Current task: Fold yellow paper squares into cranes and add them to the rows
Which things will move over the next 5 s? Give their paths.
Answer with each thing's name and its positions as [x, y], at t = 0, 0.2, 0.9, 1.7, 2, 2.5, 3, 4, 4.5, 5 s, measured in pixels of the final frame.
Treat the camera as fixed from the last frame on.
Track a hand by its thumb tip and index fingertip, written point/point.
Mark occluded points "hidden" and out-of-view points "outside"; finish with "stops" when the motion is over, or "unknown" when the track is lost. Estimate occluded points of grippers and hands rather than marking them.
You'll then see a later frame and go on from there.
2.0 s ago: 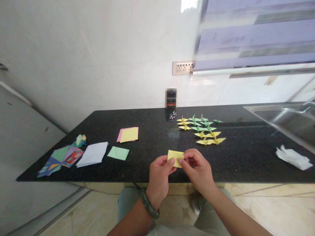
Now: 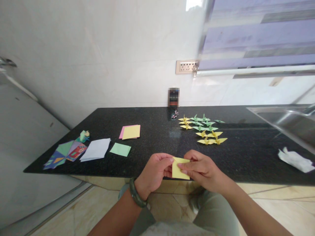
yellow folded origami paper: [181, 168] [181, 168] [180, 166] [178, 162] [179, 157] [179, 160] [177, 158] [180, 156] stops
left hand: [175, 159]/[178, 162] [176, 158]/[178, 164] [177, 151]/[180, 164] [174, 152]/[176, 160] [174, 152]/[175, 158] [180, 157]/[181, 162] [177, 155]/[180, 161] [182, 164]/[185, 156] [183, 163]/[186, 158] [185, 160]/[184, 165]
right hand: [186, 172]/[177, 171] [186, 171]/[177, 170] [185, 169]/[178, 171] [178, 160]/[184, 164] [183, 151]/[185, 158] [182, 149]/[181, 152] [185, 158]/[184, 158] [188, 162]/[182, 165] [183, 156]/[184, 160] [183, 155]/[184, 160]

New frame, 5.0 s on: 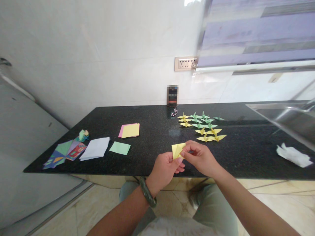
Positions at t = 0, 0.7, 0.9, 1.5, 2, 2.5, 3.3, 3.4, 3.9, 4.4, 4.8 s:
yellow folded origami paper: [179, 151] [179, 152] [178, 152] [176, 157] [176, 158] [177, 159] [179, 161] [180, 161] [177, 156] [179, 155] [175, 157]
left hand: [184, 157]/[183, 162] [181, 155]/[183, 162] [180, 155]/[182, 162] [175, 151]/[174, 154] [178, 152]/[176, 158] [176, 152]/[176, 160] [180, 157]/[178, 165] [179, 158]/[178, 165] [177, 156]/[175, 157] [178, 157]/[185, 157] [173, 157]/[175, 154]
right hand: [182, 152]/[183, 157] [181, 150]/[182, 152] [182, 149]/[183, 151] [175, 159]/[178, 163] [173, 162]/[176, 166] [173, 162]/[175, 167] [177, 152]/[181, 159] [177, 152]/[181, 158] [176, 154]/[178, 157] [179, 156]/[177, 156] [179, 166]/[173, 163]

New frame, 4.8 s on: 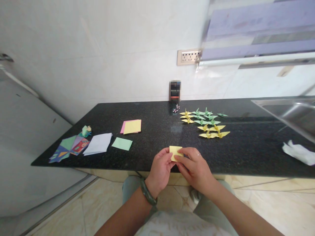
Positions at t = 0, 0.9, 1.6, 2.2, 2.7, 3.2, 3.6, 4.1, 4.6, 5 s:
yellow folded origami paper: [176, 153] [178, 151] [180, 150] [181, 150] [181, 150] [183, 155] [182, 150] [182, 152] stops
left hand: [175, 153]/[177, 150] [176, 153]/[178, 150] [179, 158]/[184, 150] [186, 157]/[186, 154] [185, 155]/[186, 155] [184, 161]/[185, 166] [183, 151]/[181, 152] [171, 141]/[180, 150] [178, 144]/[180, 152] [178, 144]/[181, 150]
right hand: [180, 162]/[175, 159] [185, 162]/[177, 159] [186, 154]/[184, 156] [186, 152]/[185, 155] [186, 151]/[186, 154] [183, 159]/[179, 143] [181, 152]/[186, 138] [180, 154]/[188, 140] [177, 155]/[184, 144] [183, 154]/[184, 151]

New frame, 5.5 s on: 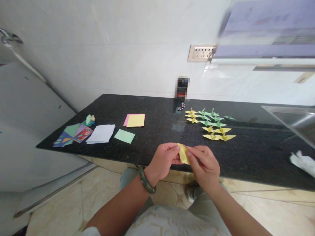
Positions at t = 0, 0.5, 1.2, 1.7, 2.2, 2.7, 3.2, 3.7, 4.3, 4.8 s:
yellow folded origami paper: [184, 153] [183, 157] [181, 160] [180, 159] [180, 160] [181, 157] [181, 159] [182, 160] [181, 162] [187, 152]
left hand: [183, 146]/[188, 150] [180, 148]/[186, 152] [181, 145]/[185, 152] [178, 140]/[184, 152] [184, 147]/[184, 153] [185, 146]/[186, 152] [184, 147]/[185, 154] [186, 145]/[185, 154] [186, 147]/[180, 157] [184, 152]/[179, 162]
right hand: [190, 154]/[186, 148] [191, 162]/[181, 155] [188, 165]/[180, 155] [186, 165]/[179, 157] [186, 165]/[178, 158] [182, 156]/[186, 164] [178, 160]/[186, 169] [178, 161]/[188, 170] [177, 160]/[186, 169] [183, 148]/[191, 162]

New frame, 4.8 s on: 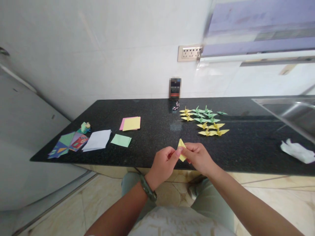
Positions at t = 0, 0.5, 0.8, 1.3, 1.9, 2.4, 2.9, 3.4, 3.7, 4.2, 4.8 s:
yellow folded origami paper: [182, 150] [182, 150] [177, 160] [181, 147] [178, 155] [179, 158] [179, 159] [180, 160] stops
left hand: [179, 150]/[175, 161] [175, 149]/[175, 160] [180, 147]/[178, 153] [181, 156]/[178, 163] [176, 152]/[175, 152] [179, 155]/[176, 153] [178, 155]/[175, 153] [180, 156]/[177, 154] [179, 156]/[177, 155] [178, 156]/[176, 156] [180, 153]/[180, 159]
right hand: [178, 147]/[187, 160] [179, 147]/[183, 159] [173, 156]/[186, 165] [179, 144]/[183, 151] [179, 153]/[179, 153] [180, 153]/[179, 155] [180, 155]/[178, 153] [179, 156]/[180, 156] [179, 154]/[179, 155] [180, 155]/[181, 156] [184, 155]/[180, 156]

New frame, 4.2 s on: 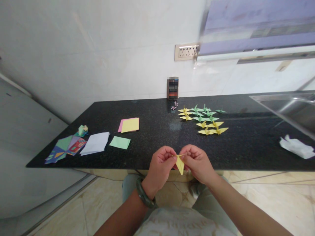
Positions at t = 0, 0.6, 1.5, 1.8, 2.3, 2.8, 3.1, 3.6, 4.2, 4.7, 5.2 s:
yellow folded origami paper: [180, 163] [181, 162] [176, 157] [176, 159] [177, 157] [173, 155] [178, 151] [178, 156] [179, 163] [180, 163] [178, 160]
left hand: [178, 157]/[176, 157] [179, 154]/[180, 159] [177, 150]/[178, 157] [180, 154]/[177, 162] [178, 153]/[172, 163] [175, 149]/[174, 159] [171, 147]/[178, 153] [177, 154]/[178, 152] [177, 157]/[177, 157] [178, 155]/[178, 159] [176, 155]/[176, 157]
right hand: [180, 155]/[181, 157] [184, 156]/[180, 157] [179, 153]/[181, 159] [177, 158]/[183, 167] [179, 152]/[183, 163] [181, 155]/[178, 149] [181, 150]/[181, 152] [178, 154]/[179, 156] [180, 156]/[180, 156] [183, 158]/[181, 160] [178, 156]/[178, 159]

